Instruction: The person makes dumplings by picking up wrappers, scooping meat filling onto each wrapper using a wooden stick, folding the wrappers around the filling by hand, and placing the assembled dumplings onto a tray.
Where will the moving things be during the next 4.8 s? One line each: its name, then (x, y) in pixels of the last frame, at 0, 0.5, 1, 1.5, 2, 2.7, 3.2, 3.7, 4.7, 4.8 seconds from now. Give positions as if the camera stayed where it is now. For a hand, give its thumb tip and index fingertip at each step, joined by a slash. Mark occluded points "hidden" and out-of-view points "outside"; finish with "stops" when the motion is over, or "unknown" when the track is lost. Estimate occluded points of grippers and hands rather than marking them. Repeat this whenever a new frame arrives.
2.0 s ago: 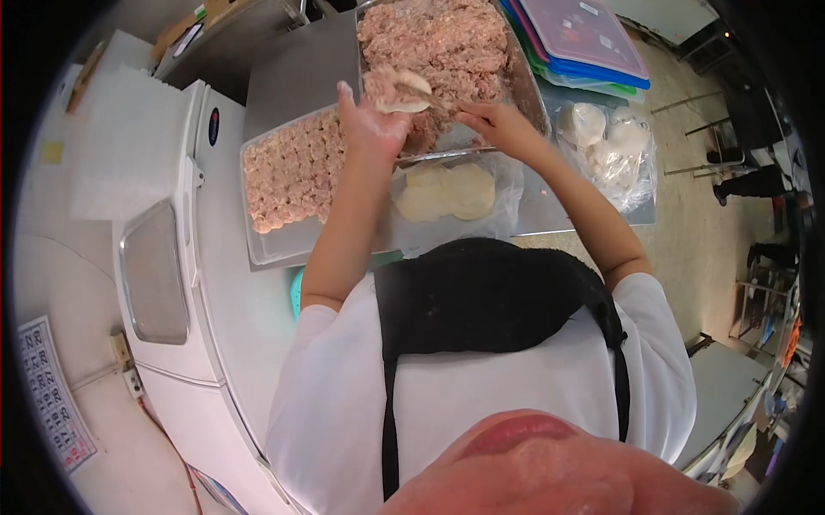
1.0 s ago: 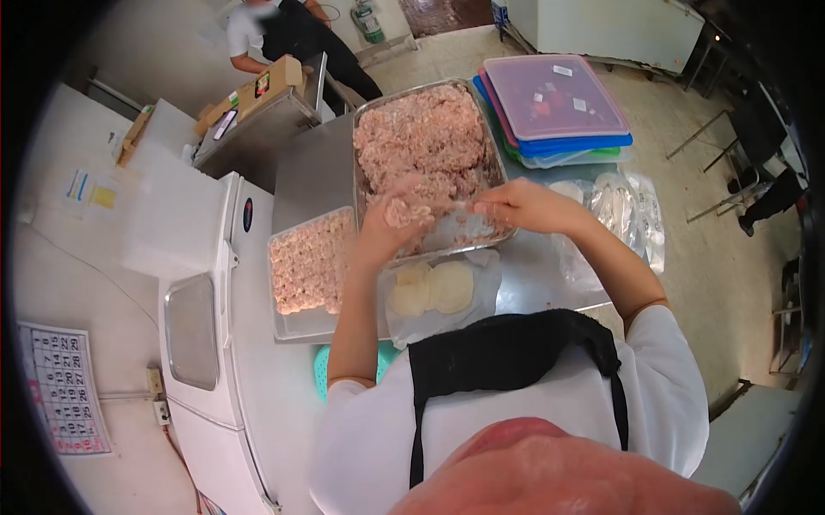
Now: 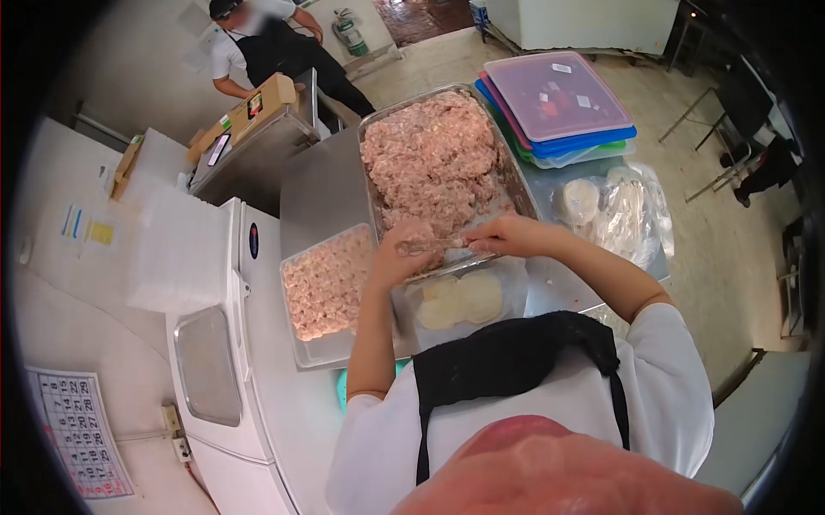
flat wooden stick: (441, 243) (478, 209) (458, 222) (455, 239) (434, 256) (445, 276) (464, 213) (468, 212) (473, 242) (484, 246)
round dumpling wrapper: (414, 242) (413, 235) (423, 234) (422, 248) (338, 309) (345, 326) (348, 327) hidden hidden hidden
round dumpling wrapper: hidden hidden hidden hidden hidden hidden hidden (444, 300) (410, 287) (387, 292)
left hand: (433, 251)/(426, 232) (433, 246)/(426, 222) (446, 236)/(433, 231) (447, 252)/(427, 237) (354, 327)/(339, 303) (353, 337)/(329, 318) (349, 334)/(329, 317) (439, 321)/(431, 309) (394, 286)/(397, 277) (379, 289)/(381, 277)
right hand: (478, 246)/(471, 239) (510, 213)/(504, 204) (489, 222)/(486, 214) (498, 237)/(488, 227) (454, 267)/(451, 248) (463, 295)/(463, 286) (483, 208)/(498, 203) (481, 212)/(486, 209) (504, 225)/(510, 225) (505, 231)/(511, 233)

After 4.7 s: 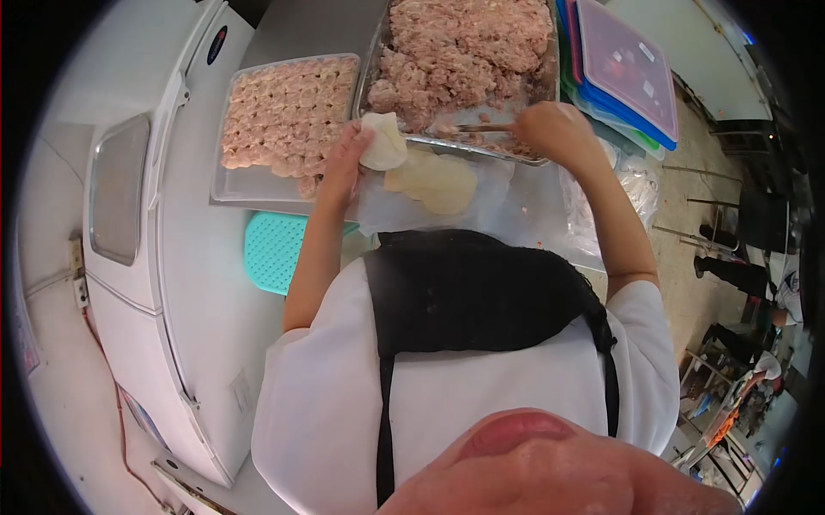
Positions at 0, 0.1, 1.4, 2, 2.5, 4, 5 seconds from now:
flat wooden stick: (480, 127) (487, 138) (404, 129) (422, 130) (415, 127) (531, 73) (503, 97)
round dumpling wrapper: (382, 142) (353, 136) (312, 164) (325, 106) (312, 117) (477, 62) (439, 96)
left hand: (365, 131)/(372, 124) (348, 128)/(354, 115) (298, 156)/(307, 143) (312, 103)/(314, 91) (290, 114)/(300, 103) (503, 77)/(475, 38) (468, 118)/(458, 90)
right hand: (525, 130)/(530, 135) (521, 137)/(524, 143) (430, 138)/(436, 139) (441, 134)/(460, 135) (430, 128)/(438, 131) (572, 100)/(556, 93) (536, 105)/(525, 93)

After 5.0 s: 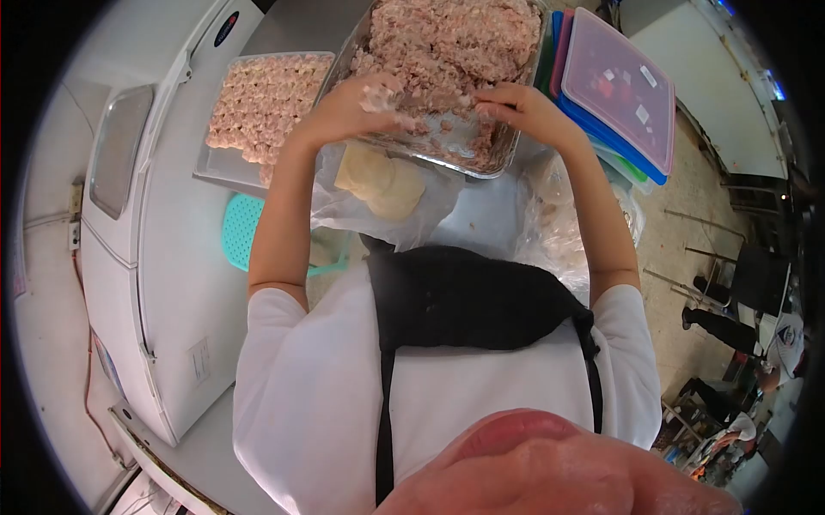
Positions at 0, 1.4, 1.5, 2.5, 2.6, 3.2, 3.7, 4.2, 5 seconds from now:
flat wooden stick: (449, 102) (433, 109) (446, 107) (390, 171) (380, 178) (403, 171) (405, 140) (431, 152) (447, 112)
round dumpling wrapper: (378, 98) (394, 101) (392, 102) (221, 156) (224, 154) (243, 148) (244, 150) hidden hidden
left hand: (397, 120)/(393, 93) (415, 132)/(410, 91) (407, 132)/(402, 88) (221, 170)/(213, 141) (224, 168)/(211, 137) (243, 156)/(226, 126) (228, 148)/(227, 119) (264, 142)/(262, 123) (304, 138)/(314, 125)
right hand: (482, 111)/(476, 100) (485, 128)/(484, 106) (505, 125)/(506, 105) (401, 219)/(403, 203) (390, 229)/(393, 212) (415, 207)/(417, 194) (434, 169)/(440, 165) (465, 163)/(473, 159) (458, 124)/(470, 128)

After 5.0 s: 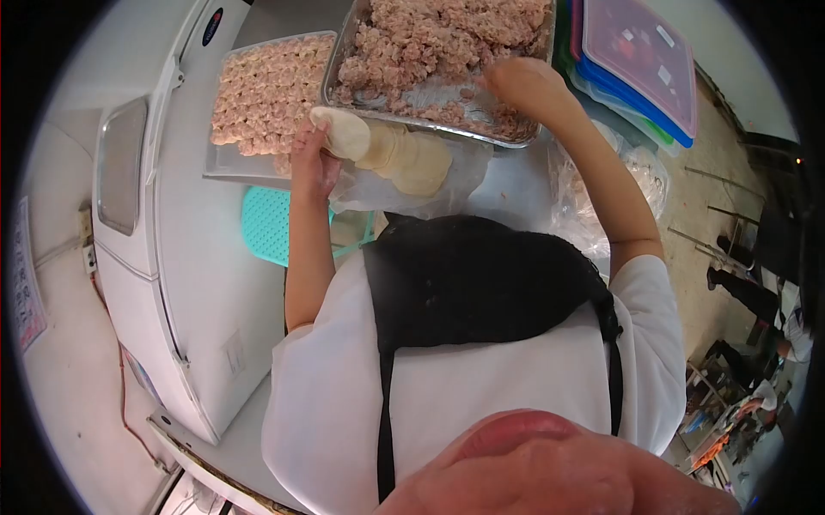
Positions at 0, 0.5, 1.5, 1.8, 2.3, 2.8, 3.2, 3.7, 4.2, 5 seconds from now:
flat wooden stick: (469, 81) (412, 112) (452, 89) (439, 57) (460, 73) (500, 50) (466, 62) (461, 37) (467, 64) (484, 46)
round dumpling wrapper: (342, 133) (285, 110) (399, 60) (403, 53) (406, 53) (428, 34) (424, 58) (424, 48) (417, 58) (420, 49)
left hand: (318, 123)/(326, 108) (256, 119)/(271, 99) (353, 31)/(399, 30) (358, 30)/(394, 26) (353, 34)/(395, 27) (444, 45)/(430, 6) (448, 68)/(449, 49) (403, 14)/(429, 21) (450, 70)/(443, 38) (444, 59)/(423, 29)
right hand: (482, 92)/(495, 96) (446, 127)/(452, 127) (479, 120)/(487, 106) (473, 89)/(476, 71) (507, 102)/(500, 82) (542, 71)/(529, 68) (522, 82)/(513, 60) (514, 70)/(507, 50) (529, 89)/(519, 71) (542, 76)/(540, 59)

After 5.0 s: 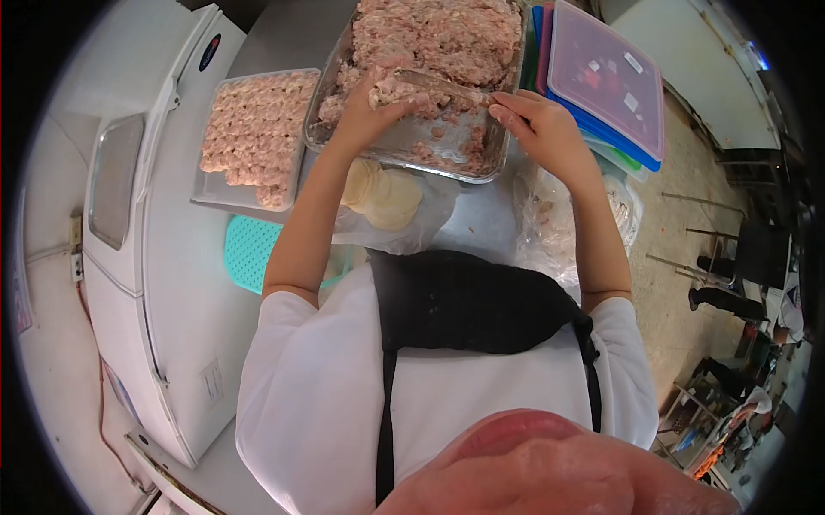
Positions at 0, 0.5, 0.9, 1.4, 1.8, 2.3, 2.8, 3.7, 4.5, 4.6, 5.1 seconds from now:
flat wooden stick: (446, 88) (422, 94) (455, 107) (409, 125) (292, 160) (344, 170) (368, 134) (456, 95) (437, 140) (415, 158) (376, 148)
round dumpling wrapper: (392, 90) (377, 99) (370, 105) (372, 113) (276, 149) (206, 180) (226, 167) hidden hidden hidden hidden
round dumpling wrapper: hidden hidden hidden hidden hidden hidden hidden (394, 199) (328, 129) (315, 126) (267, 106)
left hand: (413, 100)/(396, 70) (410, 110)/(398, 94) (395, 121)/(385, 91) (385, 140)/(378, 109) (298, 170)/(294, 134) (212, 186)/(201, 169) (232, 179)/(219, 151) (391, 206)/(394, 191) (305, 121)/(317, 106) (296, 113)/(311, 100) (247, 95)/(264, 80)
right hand: (499, 113)/(498, 96) (469, 115)/(464, 100) (493, 116)/(492, 105) (458, 153)/(457, 129) (337, 180)/(341, 151) (354, 197)/(360, 182) (386, 176)/(389, 180) (484, 102)/(489, 100) (463, 143)/(468, 139) (458, 161)/(465, 164) (397, 154)/(420, 160)

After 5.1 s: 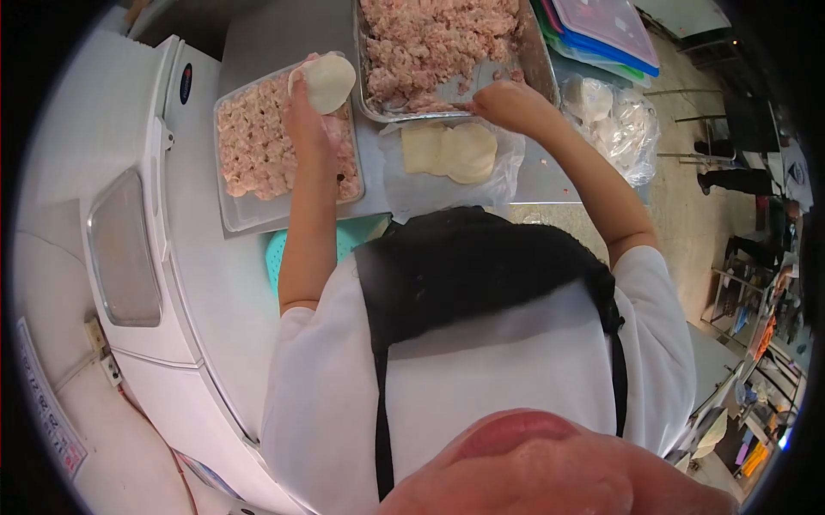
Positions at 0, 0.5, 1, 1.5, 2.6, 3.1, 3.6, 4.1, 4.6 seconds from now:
flat wooden stick: (446, 106) (464, 51) (501, 60) (540, 45) (508, 74) (388, 129) (443, 129) (482, 103) (519, 107)
round dumpling wrapper: (324, 82) (428, 49) (453, 49) (506, 41) (471, 71) (348, 131) (232, 209) (246, 190) hidden
left hand: (299, 74)/(309, 59) (371, 27)/(416, 21) (411, 17)/(439, 15) (530, 49)/(528, 13) (501, 90)/(487, 66) (395, 147)/(371, 103) (243, 215)/(226, 197) (259, 193)/(240, 171) (455, 158)/(460, 137)
right hand: (472, 105)/(492, 107) (501, 87)/(494, 71) (548, 88)/(537, 65) (586, 64)/(563, 59) (564, 93)/(547, 76) (470, 135)/(456, 110) (464, 158)/(459, 142) (512, 125)/(509, 112) (555, 114)/(554, 114)

